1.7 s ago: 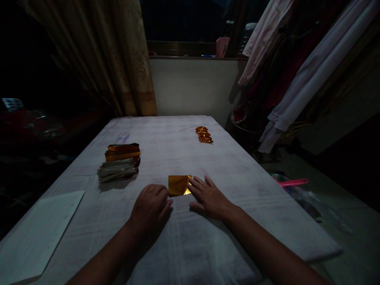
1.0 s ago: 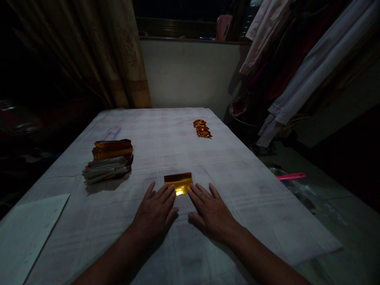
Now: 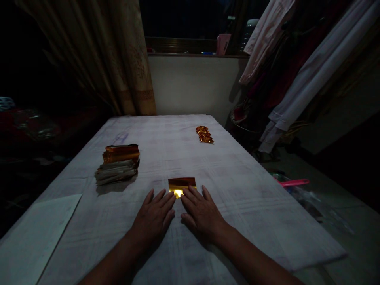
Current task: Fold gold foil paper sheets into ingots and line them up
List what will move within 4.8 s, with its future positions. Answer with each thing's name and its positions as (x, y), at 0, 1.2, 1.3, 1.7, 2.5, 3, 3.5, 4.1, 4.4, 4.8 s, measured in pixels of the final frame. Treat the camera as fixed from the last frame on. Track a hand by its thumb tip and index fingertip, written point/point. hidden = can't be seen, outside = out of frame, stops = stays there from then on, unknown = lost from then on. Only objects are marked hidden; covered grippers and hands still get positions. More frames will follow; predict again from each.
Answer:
left hand: (172, 211)/(177, 198) (173, 191)/(172, 195) (172, 190)/(170, 195) (171, 188)/(169, 194) (172, 188)/(169, 193) (176, 189)/(179, 189) (174, 193)/(180, 190) (173, 194)/(181, 191) (164, 197)/(174, 193) (166, 197)/(175, 193)
right hand: (182, 214)/(180, 195) (194, 189)/(193, 190) (194, 187)/(195, 190) (193, 185)/(196, 189) (194, 184)/(197, 188) (193, 185)/(192, 186) (189, 184)/(194, 185) (184, 203)/(181, 188) stops

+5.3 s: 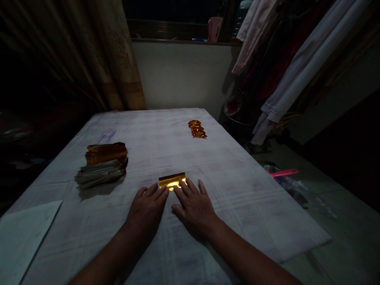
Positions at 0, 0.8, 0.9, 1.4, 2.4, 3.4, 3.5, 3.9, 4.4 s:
gold foil paper sheet: (172, 181) (173, 183) (172, 183) (174, 183) (171, 187) (162, 188) stops
left hand: (159, 200)/(170, 191) (161, 191)/(159, 186) (161, 190)/(158, 182) (161, 189)/(160, 190) (149, 189)/(158, 186) (155, 198)/(153, 202) (154, 195)/(152, 200) (152, 192)/(150, 192) (160, 203)/(167, 196)
right hand: (172, 205)/(174, 187) (187, 181)/(184, 177) (187, 182)/(184, 179) (188, 183)/(186, 182) (190, 181)/(183, 179) (176, 189)/(176, 191) (176, 188)/(176, 190) stops

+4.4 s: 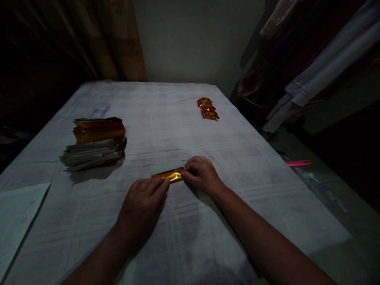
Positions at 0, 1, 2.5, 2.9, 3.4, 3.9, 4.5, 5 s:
gold foil paper sheet: (169, 176) (169, 177) (168, 176) (168, 174) (170, 175) (166, 176) (163, 181) (173, 178)
left hand: (165, 192)/(172, 184) (165, 192)/(172, 184) (160, 196)/(168, 186) (144, 202)/(153, 191) (173, 197)/(174, 181) (159, 188)/(165, 177) (155, 205)/(157, 189) (175, 194)/(177, 185)
right hand: (181, 172)/(185, 175) (182, 173)/(183, 170) (181, 176)/(184, 174) (181, 175)/(184, 173) (179, 180)/(177, 174) (193, 176)/(187, 172) (194, 175)/(188, 174) (195, 178)/(188, 177)

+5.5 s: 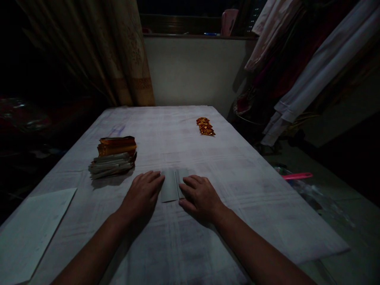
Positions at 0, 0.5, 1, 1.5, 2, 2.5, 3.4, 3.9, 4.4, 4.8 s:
gold foil paper sheet: (175, 184) (176, 184) (177, 187) (179, 186) (180, 191) (182, 190) (182, 188) (182, 186) (183, 187) (183, 190)
left hand: (159, 186)/(165, 179) (167, 202)/(172, 181) (162, 193)/(169, 182) (173, 195)/(174, 189) (177, 207)/(174, 193) (173, 190)/(172, 193) (187, 212)/(190, 196) (185, 210)/(190, 196) (184, 208)/(189, 193) (183, 208)/(189, 193)
right hand: (179, 201)/(179, 186) (185, 190)/(181, 187) (190, 191)/(183, 188) (183, 205)/(183, 188) (190, 201)/(187, 198) (193, 190)/(190, 192) (196, 191)/(191, 185) (195, 191)/(194, 192) (199, 195)/(194, 194) (198, 191)/(196, 190)

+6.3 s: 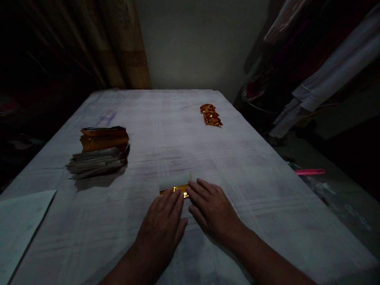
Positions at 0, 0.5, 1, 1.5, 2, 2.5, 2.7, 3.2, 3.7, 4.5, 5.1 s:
gold foil paper sheet: (176, 185) (175, 186) (176, 186) (176, 185) (177, 186) (176, 188) (176, 189) (175, 196) (178, 197) (184, 188) (187, 184)
left hand: (182, 216)/(185, 197) (181, 215)/(185, 197) (175, 219)/(179, 198) (170, 218)/(176, 198) (186, 223)/(184, 200) (185, 226)/(184, 200) (171, 222)/(172, 197) (172, 230)/(177, 207) (166, 238)/(174, 216) (175, 205)/(179, 203) (180, 204)/(180, 204)
right hand: (192, 204)/(185, 190) (191, 204)/(185, 190) (190, 204)/(185, 189) (175, 224)/(171, 196) (187, 220)/(184, 193) (187, 219)/(184, 192) (187, 220)/(184, 193) (185, 218)/(183, 193) (195, 216)/(189, 192) (190, 206)/(184, 191) (185, 206)/(180, 200)

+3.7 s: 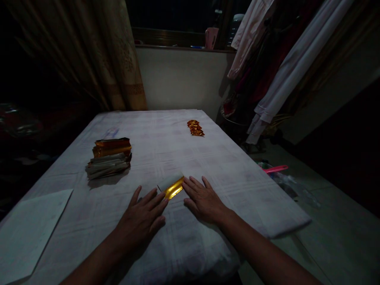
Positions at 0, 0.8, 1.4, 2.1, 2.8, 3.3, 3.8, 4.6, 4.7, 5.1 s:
gold foil paper sheet: (172, 187) (176, 181) (177, 177) (176, 177) (175, 177) (175, 177) (175, 178) (175, 178) (175, 179) (173, 184)
left hand: (163, 217)/(168, 201) (169, 193)/(172, 192) (173, 191)/(173, 192) (167, 188)/(166, 190) (169, 185)/(166, 190) (169, 185)/(165, 189) (166, 185)/(164, 187) (169, 193)/(175, 187) (168, 192)/(172, 189) (166, 189)/(166, 190)
right hand: (184, 200)/(180, 184) (181, 193)/(176, 184) (177, 193)/(173, 189) (177, 186)/(177, 189) (177, 184)/(179, 187) (177, 184)/(178, 184) (177, 186)/(178, 183) (186, 182)/(181, 181) (188, 183)/(182, 181) (186, 192)/(177, 185)

